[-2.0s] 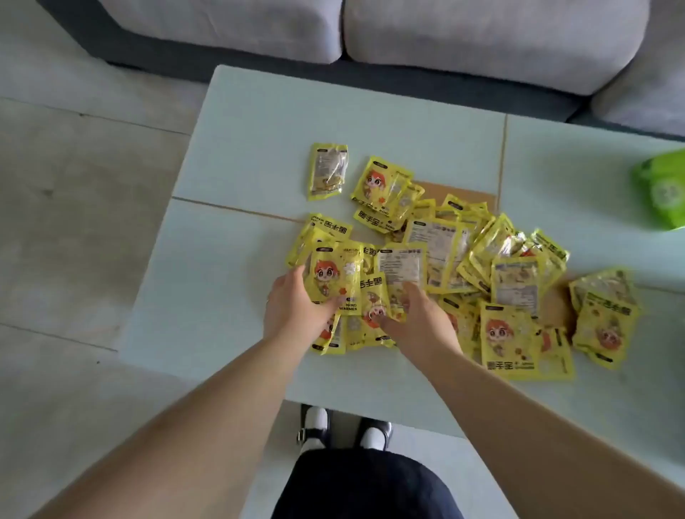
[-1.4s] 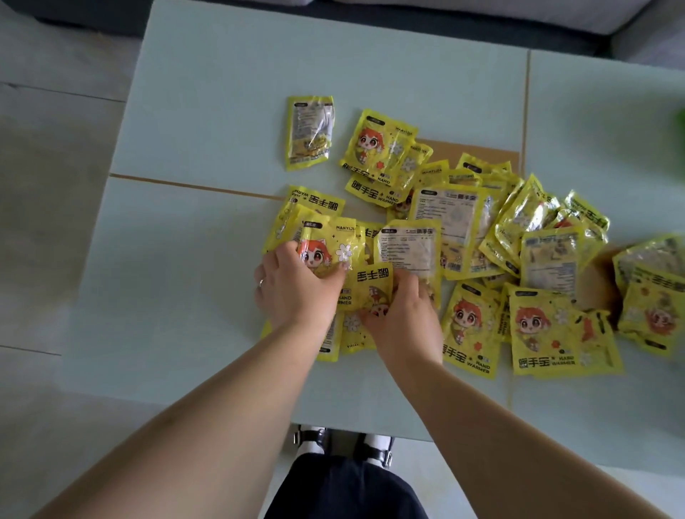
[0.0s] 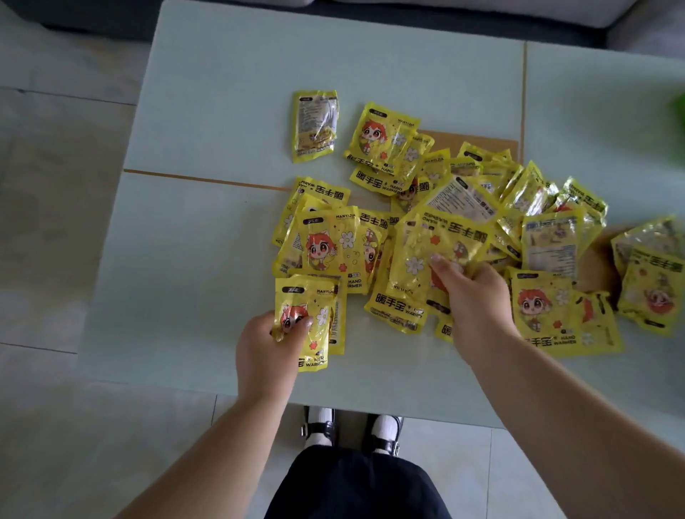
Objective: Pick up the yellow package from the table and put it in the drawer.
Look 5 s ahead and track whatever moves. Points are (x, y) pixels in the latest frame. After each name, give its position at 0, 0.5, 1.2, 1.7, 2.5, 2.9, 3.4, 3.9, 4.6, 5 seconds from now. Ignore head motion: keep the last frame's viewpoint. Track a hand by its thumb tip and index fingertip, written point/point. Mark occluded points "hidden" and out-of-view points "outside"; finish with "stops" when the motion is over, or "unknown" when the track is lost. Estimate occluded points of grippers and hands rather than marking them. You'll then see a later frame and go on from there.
bunch of yellow hand warmer packets: (304, 321) (311, 316) (335, 303) (506, 356) outside outside outside outside outside outside
bunch of yellow hand warmer packets: (441, 257) (422, 283) (452, 306) (613, 462) outside outside outside outside outside outside
left hand: (306, 315)/(305, 325) (316, 307)/(308, 313) (333, 296)/(329, 294) (535, 357)/(503, 336) outside outside outside outside outside outside
right hand: (433, 252)/(441, 267) (415, 275)/(421, 294) (449, 298)/(446, 298) (621, 460)/(609, 439) outside outside outside outside outside outside

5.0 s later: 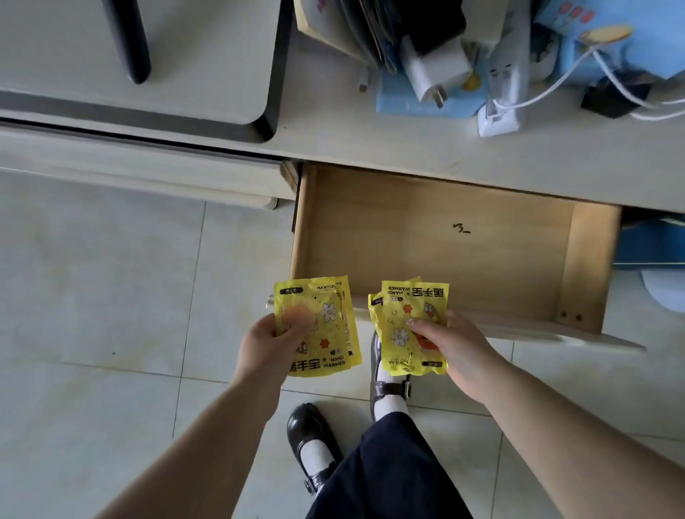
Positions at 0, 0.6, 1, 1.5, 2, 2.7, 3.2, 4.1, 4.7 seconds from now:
bunch of yellow hand warmer packets: (318, 325) (321, 343) (348, 260) (348, 225) (350, 223) (334, 222) (334, 222) (334, 222) hidden
bunch of yellow hand warmer packets: (411, 326) (412, 344) (436, 264) (408, 232) (403, 230) (401, 232) (403, 230) (437, 273) hidden
wooden drawer with white front: (455, 257) (442, 268) stops
left hand: (314, 315)/(311, 317) (317, 332)/(316, 333) (350, 250)/(343, 251) (355, 215)/(340, 211) (385, 263)/(390, 211) (384, 271)/(392, 230) (389, 261)/(401, 232) (402, 315)/(395, 282) unknown
right hand: (405, 323)/(402, 315) (408, 337)/(402, 328) (430, 260)/(427, 250) (401, 225)/(420, 221) (392, 221)/(414, 217) (411, 222)/(421, 222) (428, 222)/(435, 212) (476, 323)/(478, 284) unknown

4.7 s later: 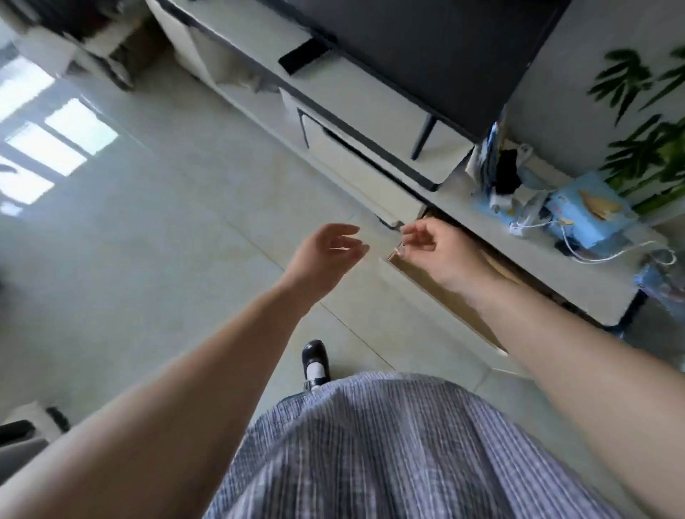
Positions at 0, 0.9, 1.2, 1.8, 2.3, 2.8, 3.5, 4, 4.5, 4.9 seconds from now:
left hand: (366, 244)/(360, 230) outside outside outside outside outside outside outside outside outside
right hand: (394, 252)/(398, 235) outside outside outside outside outside outside outside outside outside

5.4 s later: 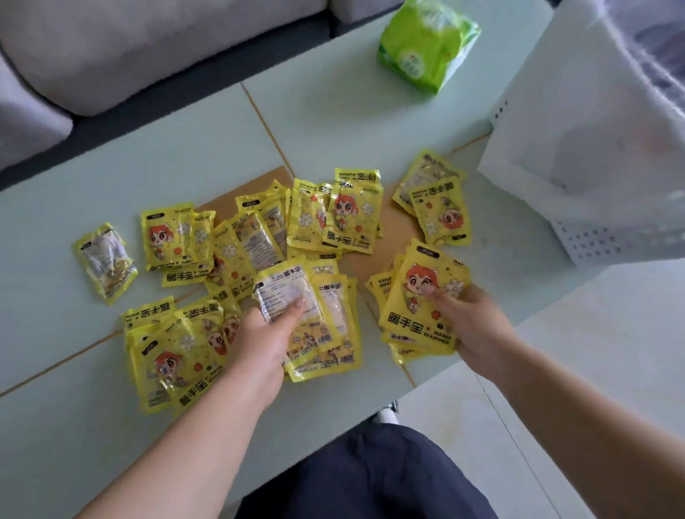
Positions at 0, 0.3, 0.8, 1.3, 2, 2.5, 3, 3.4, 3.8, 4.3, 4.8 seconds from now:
bunch of yellow hand warmer packets: (307, 319) (394, 374) outside outside outside outside outside outside outside outside outside
bunch of yellow hand warmer packets: (423, 300) (519, 422) outside outside outside outside outside outside outside outside outside
left hand: (302, 291)/(288, 292) (398, 346)/(390, 331) outside outside outside outside outside outside outside outside outside
right hand: (421, 285)/(422, 278) (508, 393)/(501, 374) outside outside outside outside outside outside outside outside outside

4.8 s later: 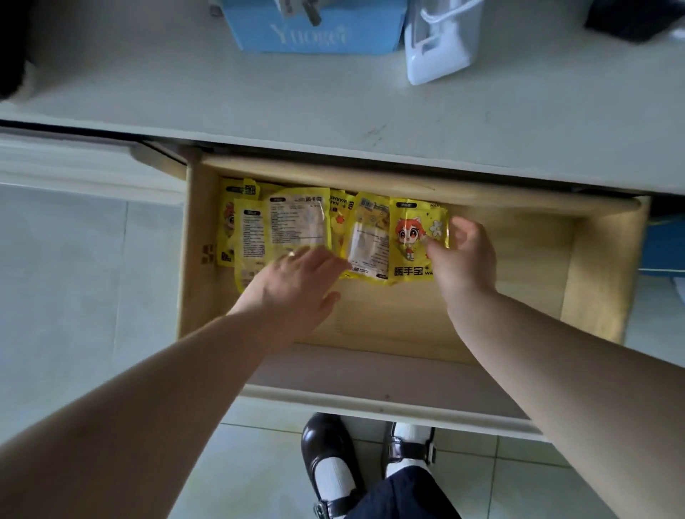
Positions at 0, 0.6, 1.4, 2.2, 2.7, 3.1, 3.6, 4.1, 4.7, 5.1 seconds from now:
bunch of yellow hand warmer packets: (285, 230) (271, 223) (271, 223) hidden hidden hidden hidden hidden hidden hidden
bunch of yellow hand warmer packets: (401, 240) (380, 262) (380, 262) hidden hidden hidden hidden hidden hidden hidden
left hand: (333, 297)/(346, 261) (299, 305)/(298, 277) unknown
right hand: (424, 231)/(452, 215) (342, 279)/(346, 250) unknown

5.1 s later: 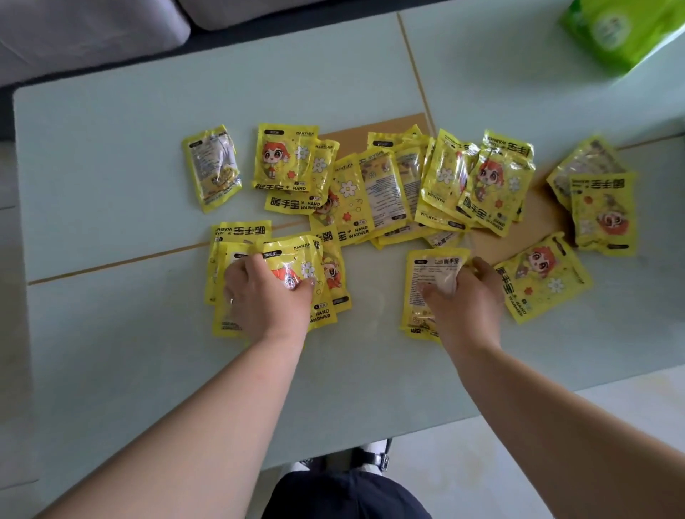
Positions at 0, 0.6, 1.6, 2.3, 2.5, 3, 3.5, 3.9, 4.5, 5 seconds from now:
bunch of yellow hand warmer packets: (293, 278) (274, 284) (235, 284) (230, 317) (247, 325) (273, 325) (306, 322) (420, 363) outside outside
bunch of yellow hand warmer packets: (435, 291) (377, 290) (345, 286) (335, 281) (358, 281) (383, 302) (423, 327) (552, 442) outside outside
left hand: (310, 277)/(264, 265) (285, 279)/(248, 268) (254, 271)/(219, 266) (247, 306)/(239, 296) (262, 313)/(247, 313) (280, 314)/(260, 316) (320, 309)/(301, 308) (440, 365)/(428, 345) outside outside
right hand: (423, 283)/(440, 286) (369, 280)/(370, 271) (335, 272)/(338, 270) (325, 270)/(336, 256) (349, 271)/(358, 262) (375, 294)/(385, 281) (419, 316)/(427, 302) (558, 432)/(571, 417) outside outside

